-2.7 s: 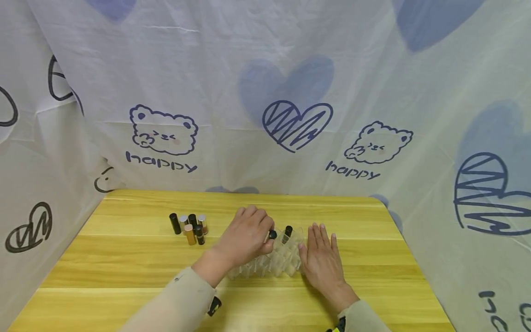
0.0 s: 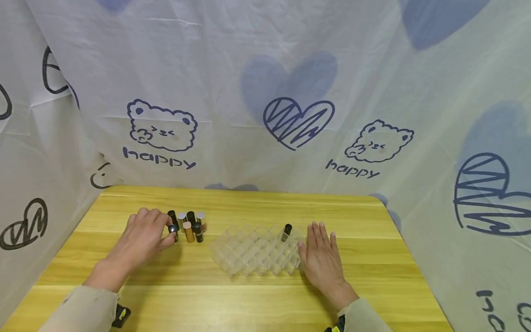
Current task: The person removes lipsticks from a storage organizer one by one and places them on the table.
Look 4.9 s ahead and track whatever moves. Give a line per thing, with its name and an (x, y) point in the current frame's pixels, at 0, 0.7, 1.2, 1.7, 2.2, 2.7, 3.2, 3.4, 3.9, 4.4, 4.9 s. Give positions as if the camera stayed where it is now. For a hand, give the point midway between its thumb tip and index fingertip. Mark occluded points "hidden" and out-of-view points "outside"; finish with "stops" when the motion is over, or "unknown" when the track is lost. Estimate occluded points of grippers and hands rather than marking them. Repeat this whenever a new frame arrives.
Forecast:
left hand: (175, 227) (177, 226) (178, 225) (180, 226) (179, 227) (180, 225) (180, 225) (179, 224) (191, 213) (237, 214) (268, 221)

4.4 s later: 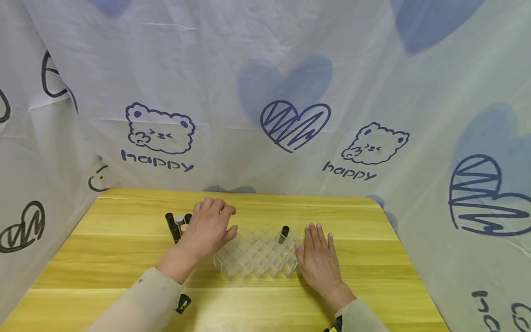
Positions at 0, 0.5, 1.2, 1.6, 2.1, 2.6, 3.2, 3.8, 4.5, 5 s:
black lipstick with gold band: (284, 234) (284, 234) (286, 233) (284, 232) (285, 232) (287, 231) (292, 225) (286, 219) (261, 214) (239, 215)
left hand: (234, 216) (266, 223) (285, 227) (284, 226) (283, 226) (283, 226) (288, 219) (283, 214) (261, 211) (239, 213)

